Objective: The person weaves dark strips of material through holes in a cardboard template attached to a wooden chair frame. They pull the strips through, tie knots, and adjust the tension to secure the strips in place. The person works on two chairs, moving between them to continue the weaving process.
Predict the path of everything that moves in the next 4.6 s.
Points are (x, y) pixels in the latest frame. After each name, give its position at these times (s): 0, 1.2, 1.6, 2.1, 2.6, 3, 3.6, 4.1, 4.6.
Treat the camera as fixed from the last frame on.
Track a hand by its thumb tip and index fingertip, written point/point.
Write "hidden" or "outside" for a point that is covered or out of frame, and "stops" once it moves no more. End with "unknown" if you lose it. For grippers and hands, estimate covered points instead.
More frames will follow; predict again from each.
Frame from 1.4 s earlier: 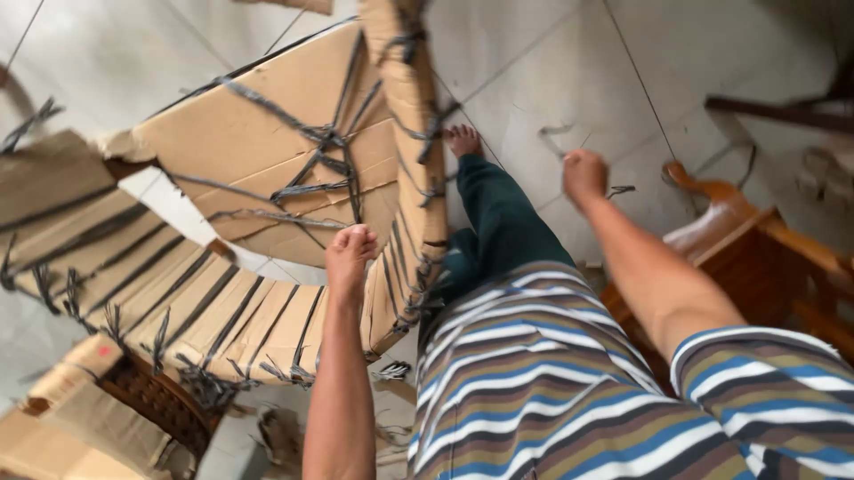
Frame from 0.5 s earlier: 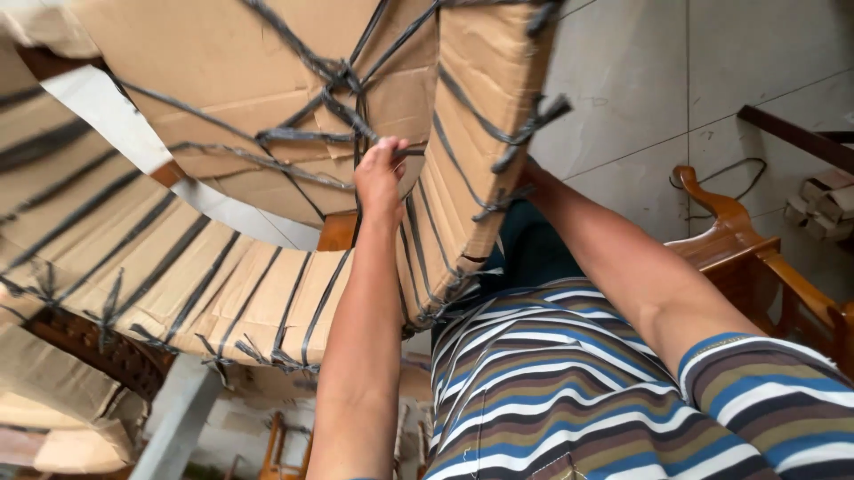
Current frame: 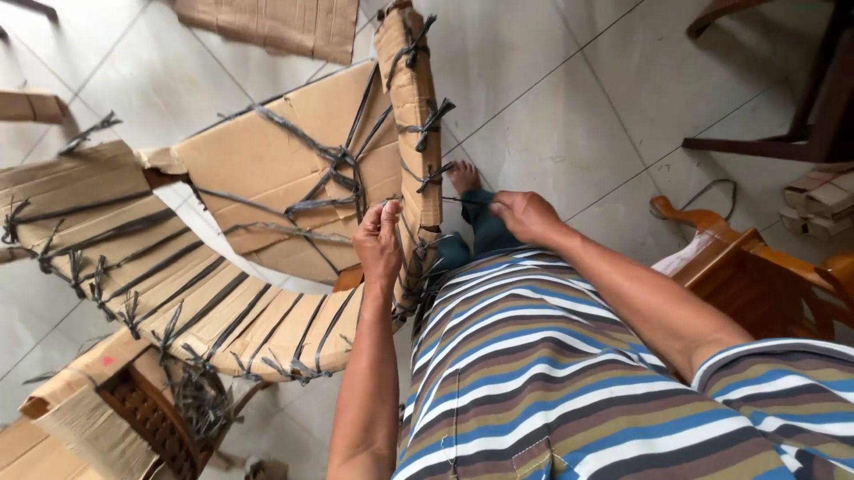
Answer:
dark plastic raffia strip: (454, 200) (443, 214) (443, 223) (449, 223) (444, 228) (440, 228) (456, 213) (469, 199) (319, 258)
left hand: (392, 202)/(400, 205) (334, 227)/(341, 227) (335, 226)/(335, 235) (357, 231)/(358, 237) (321, 231)/(330, 235) (303, 238)/(314, 239) (387, 227)/(388, 218) (315, 212)/(315, 210) (279, 254)/(273, 235)
right hand: (491, 207)/(491, 212) (487, 224)/(477, 209) (495, 231)/(491, 232) (497, 234)/(493, 240) (503, 240)/(496, 249) (503, 237)/(494, 246) (504, 215)/(498, 224) (527, 204)/(527, 177) (343, 271)/(340, 268)

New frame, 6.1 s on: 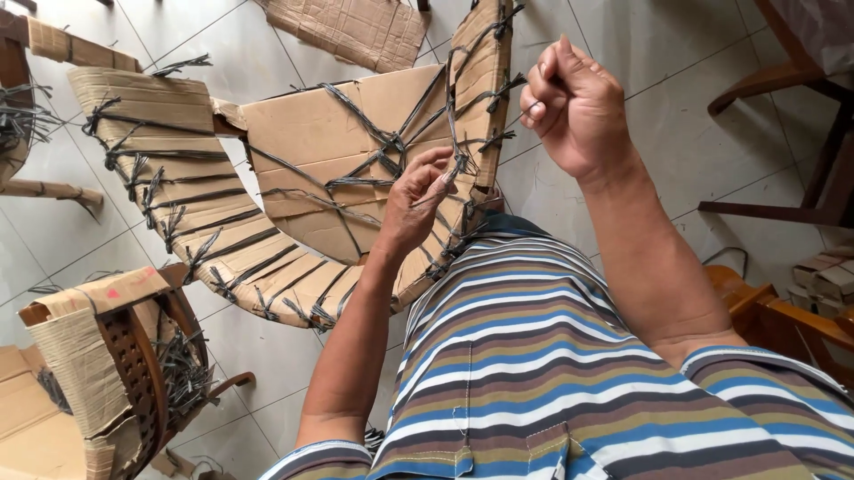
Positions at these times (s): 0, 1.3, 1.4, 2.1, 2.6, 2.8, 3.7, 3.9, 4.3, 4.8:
dark plastic raffia strip: (463, 163) (523, 135) (520, 137) (526, 140) (497, 180) (511, 161) (511, 191) (523, 172) (482, 176) (457, 187)
left hand: (447, 179)/(453, 193) (499, 161)/(498, 178) (502, 161)/(501, 181) (487, 169)/(487, 188) (480, 177)/(480, 197) (450, 171)/(451, 195) (384, 143)/(395, 152) (324, 153)/(334, 154) (286, 155)/(293, 155) (269, 164)/(270, 167)
right hand: (563, 39)/(550, 76) (524, 164)/(523, 149) (511, 159)/(509, 142) (597, 123)/(594, 115) (518, 182)/(526, 192) (595, 144)/(591, 168) (770, 72)/(749, 100) (760, 83)/(731, 113) (684, 124)/(681, 141) (629, 157)/(617, 150)

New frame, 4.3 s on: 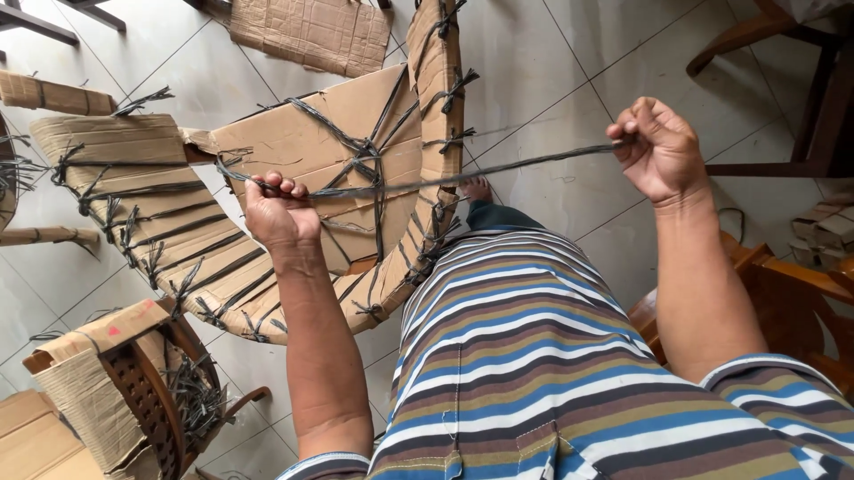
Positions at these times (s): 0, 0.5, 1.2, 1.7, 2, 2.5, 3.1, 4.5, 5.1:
dark plastic raffia strip: (447, 180) (424, 193) (436, 213) (453, 176) (492, 175) (467, 172) (404, 165) (485, 203) (510, 173)
left hand: (253, 181)/(259, 181) (238, 193)/(239, 195) (288, 185)/(273, 179) (276, 195)/(261, 191) (434, 185)/(424, 163) (460, 184)/(464, 180) (406, 171)/(410, 160) (415, 199)/(399, 169) (448, 208)/(447, 209)
right hand: (641, 105)/(641, 121) (591, 144)/(579, 138) (597, 128)/(598, 111) (649, 128)/(664, 110) (575, 143)/(578, 122) (489, 169)/(473, 155) (413, 202)/(399, 195) (505, 202)/(494, 227) (578, 184)/(549, 151)

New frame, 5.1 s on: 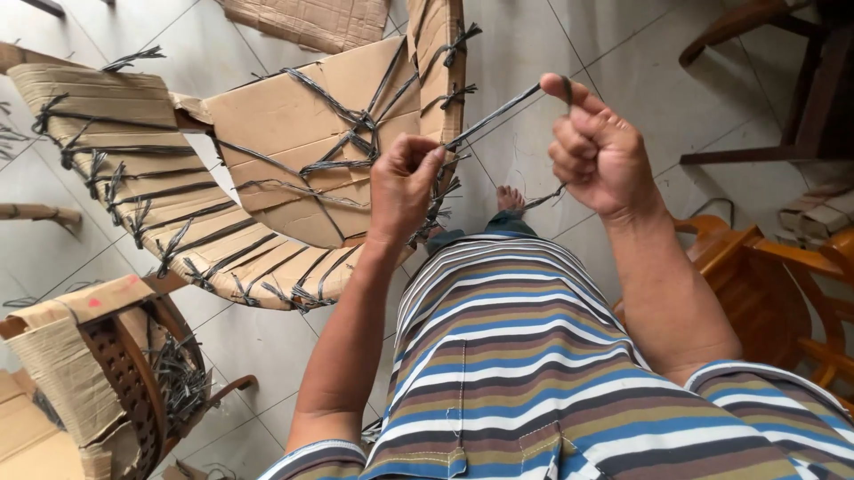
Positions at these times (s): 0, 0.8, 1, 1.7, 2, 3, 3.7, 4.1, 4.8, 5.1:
dark plastic raffia strip: (504, 109) (536, 120) (534, 124) (541, 112) (528, 121) (599, 120) (485, 195) (476, 218) (421, 169) (410, 159)
left hand: (442, 152)/(440, 154) (529, 133)/(538, 148) (530, 135)/(537, 151) (541, 131)/(550, 145) (513, 127)/(516, 154) (486, 166)/(459, 193) (493, 201)/(479, 210) (422, 221)/(417, 231) (396, 168)/(403, 172) (417, 147)/(426, 156)
right hand: (574, 115)/(544, 81) (549, 135)/(550, 120) (548, 136)/(554, 124) (536, 126)/(525, 137) (523, 154)/(520, 160) outside/(755, 42) (492, 193)/(477, 207) (525, 204)/(521, 217) (502, 158)/(502, 156) (497, 178)/(499, 179)

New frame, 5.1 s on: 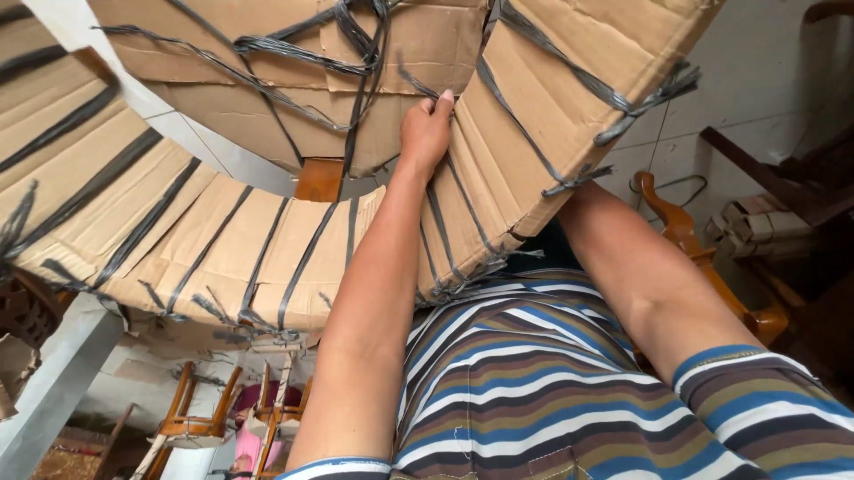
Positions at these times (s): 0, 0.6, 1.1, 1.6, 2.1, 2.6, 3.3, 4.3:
dark plastic raffia strip: (424, 88) (551, 191) (539, 255) (550, 258) (567, 213) (554, 210) (552, 229) (532, 216)
left hand: (445, 97)/(451, 108) (456, 157)/(459, 157) (525, 245)/(528, 234) (545, 268)/(547, 263) (611, 264)/(600, 238) (532, 219)/(538, 209) (544, 234)/(544, 234) (528, 188)/(514, 198)
right hand: (525, 158)/(525, 153) (562, 182)/(551, 189) (559, 265)/(553, 260) (562, 244)/(551, 239) (548, 208)/(527, 222) (554, 229)/(541, 220) (566, 266)/(565, 252) (546, 242)/(545, 236)

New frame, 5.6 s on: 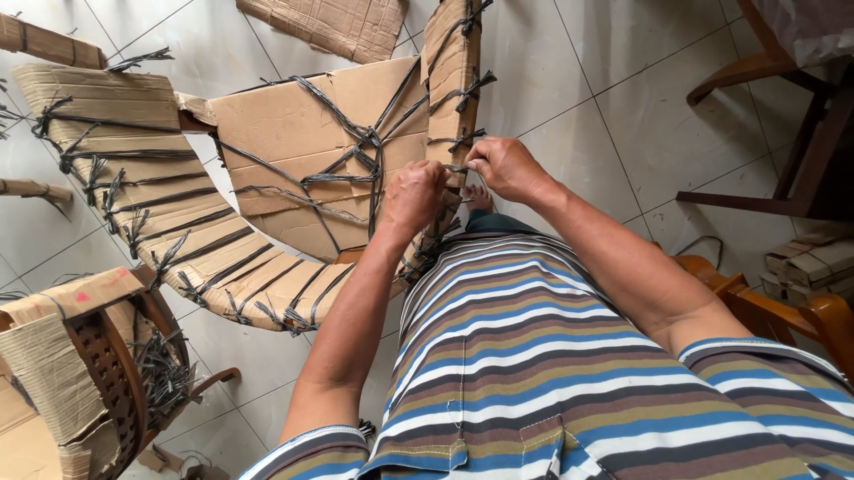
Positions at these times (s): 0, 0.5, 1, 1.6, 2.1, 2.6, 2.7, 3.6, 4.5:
dark plastic raffia strip: (455, 168) (469, 169) (457, 161) (462, 162) (455, 151) (450, 148) (447, 146) (452, 165) (450, 170)
left hand: (447, 180)/(439, 184) (456, 161)/(461, 168) (464, 172)/(464, 170) (462, 162)/(463, 161) (458, 151)/(462, 157) (452, 172)/(433, 134) (450, 171)/(433, 133) (453, 170)/(450, 169) (441, 178)/(440, 176)
right hand: (467, 164)/(469, 166) (484, 167)/(484, 174) (472, 156)/(458, 154) (473, 163)/(467, 165) (464, 158)/(463, 161) (459, 155)/(454, 151) (459, 157)/(454, 155) (459, 165)/(455, 168) (465, 171)/(466, 175)

